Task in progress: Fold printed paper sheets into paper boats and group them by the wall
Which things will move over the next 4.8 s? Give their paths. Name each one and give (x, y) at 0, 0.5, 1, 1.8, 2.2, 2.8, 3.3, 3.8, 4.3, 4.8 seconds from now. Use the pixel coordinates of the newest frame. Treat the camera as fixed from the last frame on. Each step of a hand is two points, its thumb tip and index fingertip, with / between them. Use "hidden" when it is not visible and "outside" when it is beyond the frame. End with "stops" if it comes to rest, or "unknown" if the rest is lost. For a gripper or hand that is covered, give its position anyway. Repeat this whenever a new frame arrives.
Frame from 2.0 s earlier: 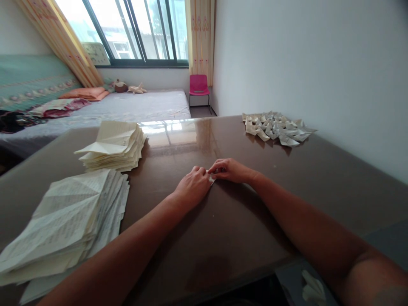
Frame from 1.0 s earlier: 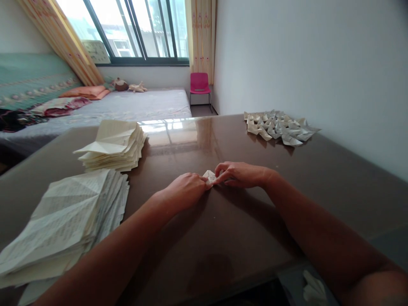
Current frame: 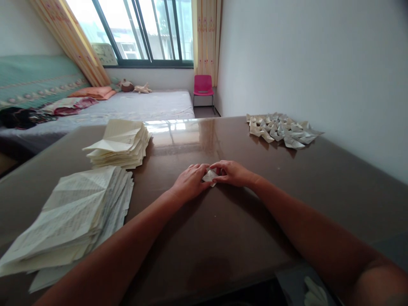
cream folded paper boat: (210, 177) (213, 180) (214, 184) (211, 173) (212, 172) (212, 174) (210, 170) (210, 163) stops
left hand: (212, 182)/(210, 170) (213, 186)/(213, 174) (213, 192)/(209, 181) (210, 169)/(210, 170) (209, 170)/(211, 169) (209, 171)/(213, 170) (203, 166)/(205, 166) (198, 162)/(195, 162) (202, 166)/(201, 166) (202, 163)/(199, 163)
right hand: (214, 181)/(210, 170) (215, 186)/(211, 173) (216, 194)/(214, 178) (214, 169)/(214, 169) (214, 170)/(214, 168) (217, 171)/(218, 172) (219, 167)/(218, 168) (223, 163)/(225, 163) (218, 179)/(210, 163) (218, 170)/(223, 170)

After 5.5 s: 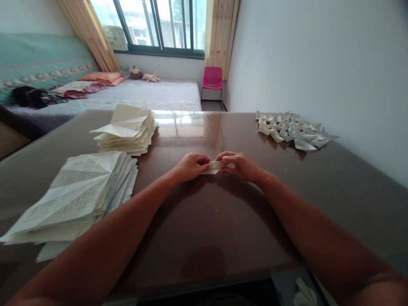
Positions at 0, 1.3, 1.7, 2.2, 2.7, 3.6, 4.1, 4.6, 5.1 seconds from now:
cream folded paper boat: (214, 167) (214, 169) (216, 172) (219, 160) (219, 160) (218, 161) (217, 160) (217, 160) (217, 163)
left hand: (213, 165)/(212, 166) (213, 171)/(213, 173) (215, 174)/(215, 175) (212, 161)/(214, 160) (213, 161)/(216, 160) (213, 163)/(215, 163) (218, 162)/(217, 165) (216, 165)/(216, 169) (213, 168)/(214, 173)
right hand: (220, 172)/(223, 173) (219, 167)/(223, 170) (223, 175)/(223, 176) (225, 166)/(226, 161) (222, 164)/(220, 159) (225, 166)/(218, 161) (223, 161)/(225, 159) (222, 160)/(226, 159) (218, 165)/(220, 165)

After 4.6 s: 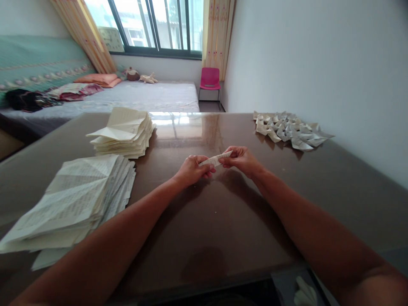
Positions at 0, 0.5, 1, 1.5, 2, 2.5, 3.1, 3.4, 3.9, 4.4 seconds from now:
cream folded paper boat: (215, 162) (216, 165) (216, 166) (215, 170) (218, 166) (213, 167) (298, 146) (296, 128) (250, 108) (252, 114)
left hand: (215, 167)/(214, 170) (211, 169)/(212, 174) (211, 168)/(213, 170) (214, 166)/(215, 165) (213, 162)/(213, 161) (204, 152)/(206, 158) (204, 184)/(206, 179) (203, 185)/(207, 182) stops
right hand: (220, 161)/(224, 161) (216, 167)/(218, 167) (221, 167)/(218, 159) (215, 170)/(215, 171) (225, 160)/(218, 157) (218, 167)/(216, 163) (297, 146)/(294, 151) (294, 132)/(293, 135) (250, 109)/(253, 111) (252, 113)/(254, 111)

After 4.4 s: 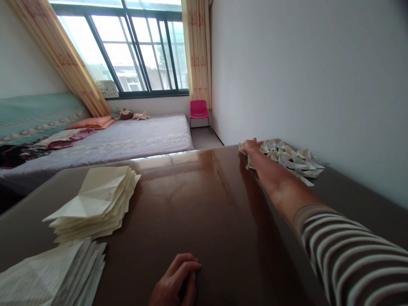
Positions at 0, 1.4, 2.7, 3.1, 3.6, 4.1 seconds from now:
white printed paper sheet: (37, 279) outside (190, 231) (192, 225) stops
left hand: (195, 273)/(202, 271) outside/(42, 290) (187, 243)/(192, 230) (173, 250)/(193, 237) (183, 237)/(186, 229) (183, 234)/(182, 234)
right hand: (243, 146)/(245, 144) (236, 275)/(221, 249) (209, 233)/(202, 235) (212, 226)/(213, 231) (212, 224)/(220, 231) (212, 224)/(219, 231)

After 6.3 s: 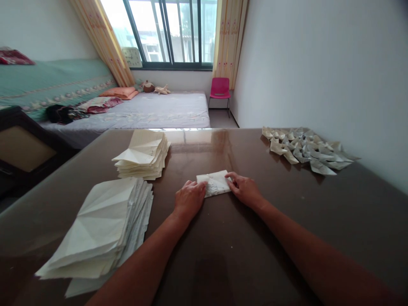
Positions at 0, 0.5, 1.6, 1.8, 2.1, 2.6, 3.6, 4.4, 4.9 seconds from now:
left hand: (206, 188)/(207, 181) (206, 187)/(206, 188) (207, 187)/(207, 186) (207, 187)/(207, 187) (207, 187)/(207, 186) (207, 187)/(207, 188) (206, 187)/(207, 186) (206, 188)/(206, 189) (214, 195)/(219, 190)

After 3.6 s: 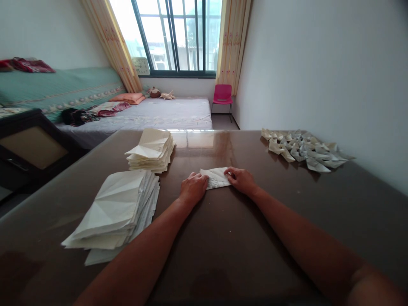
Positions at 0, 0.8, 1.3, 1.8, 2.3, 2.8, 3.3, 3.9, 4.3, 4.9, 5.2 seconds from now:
left hand: (208, 180)/(208, 180) (207, 181)/(208, 183) (215, 187)/(219, 184) (222, 197)/(224, 187) (217, 193)/(220, 183) (216, 193)/(220, 183) (217, 194)/(221, 183) (214, 191)/(219, 185) (212, 189)/(218, 184) (212, 191)/(216, 182) (212, 191)/(214, 183)
right hand: (229, 176)/(226, 174) (228, 176)/(225, 175) (228, 176)/(226, 175) (221, 179)/(216, 175) (226, 201)/(223, 183) (226, 200)/(223, 182) (227, 198)/(224, 182) (229, 195)/(225, 182) (230, 194)/(225, 183) (216, 193)/(212, 179) (221, 196)/(221, 178)

